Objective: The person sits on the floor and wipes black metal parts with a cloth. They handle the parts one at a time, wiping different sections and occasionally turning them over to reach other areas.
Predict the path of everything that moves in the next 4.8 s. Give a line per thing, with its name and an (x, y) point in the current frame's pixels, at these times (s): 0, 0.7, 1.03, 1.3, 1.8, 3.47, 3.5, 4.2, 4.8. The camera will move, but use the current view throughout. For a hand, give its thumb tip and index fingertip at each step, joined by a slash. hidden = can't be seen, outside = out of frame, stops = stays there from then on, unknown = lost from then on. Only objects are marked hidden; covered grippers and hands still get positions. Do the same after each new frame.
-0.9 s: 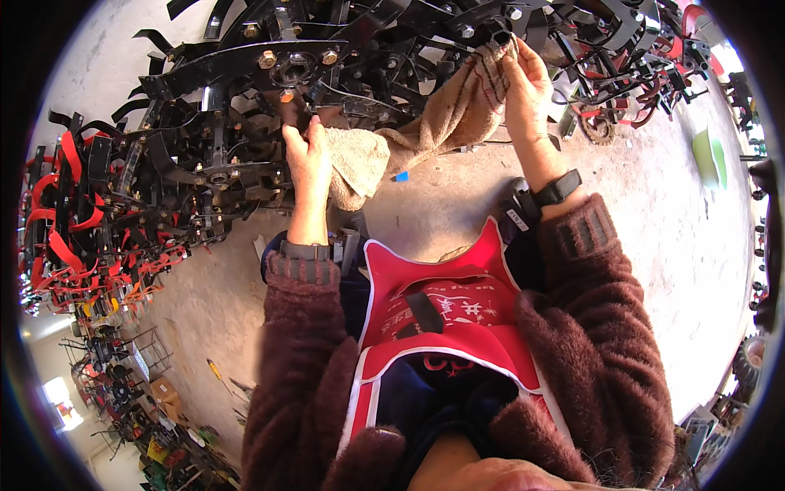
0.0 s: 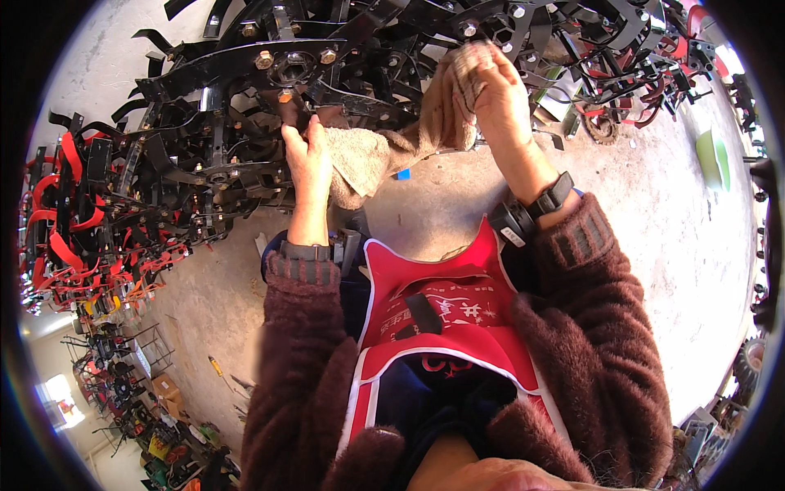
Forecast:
beige cloth towel: (417, 141) (442, 136) (434, 131) (431, 130) (428, 140) (418, 145) (418, 146) (444, 160) (455, 145)
left hand: (312, 120)/(295, 105) (313, 117)/(297, 106) (314, 118)/(297, 111) (315, 115)/(297, 112) (317, 116)/(300, 112) (317, 116)/(301, 114) (317, 116)/(302, 114) (396, 161)/(391, 164) (432, 175)/(426, 167)
right hand: (475, 68)/(476, 50) (555, 66)/(554, 54) (538, 32)/(525, 22) (530, 41)/(521, 42) (520, 47)/(515, 44) (500, 81)/(494, 78) (499, 83)/(493, 79) (524, 44)/(514, 41) (522, 33)/(512, 38)

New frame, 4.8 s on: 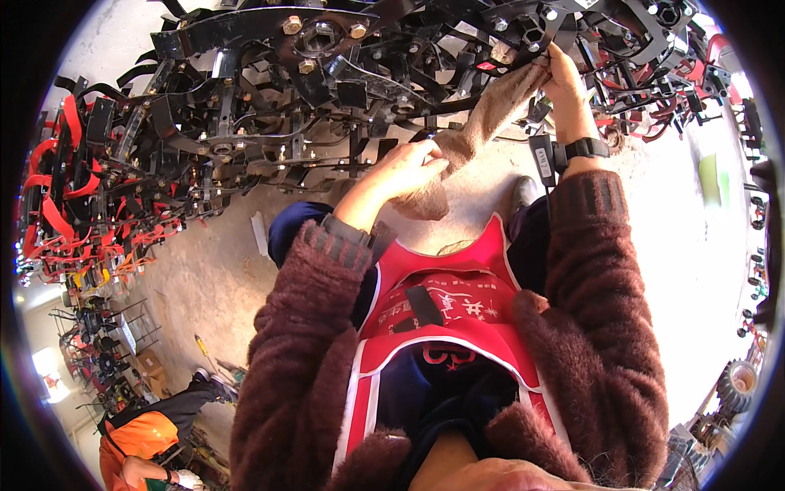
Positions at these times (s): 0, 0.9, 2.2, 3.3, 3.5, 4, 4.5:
beige cloth towel: (469, 137) (482, 175) (521, 84) (517, 92) (526, 94) (551, 116) (543, 118)
left hand: (444, 165)/(437, 157) (488, 140)/(481, 114) (494, 50)/(504, 53) (489, 67)/(491, 70) (475, 65)/(474, 68) (483, 98)/(475, 79) (486, 95)/(485, 89)
right hand: (545, 35)/(534, 39) (493, 124)/(486, 120) (559, 56)/(556, 41) (556, 58)/(548, 44) (569, 58)/(560, 46) (602, 73)/(589, 65) (590, 64)/(577, 59)

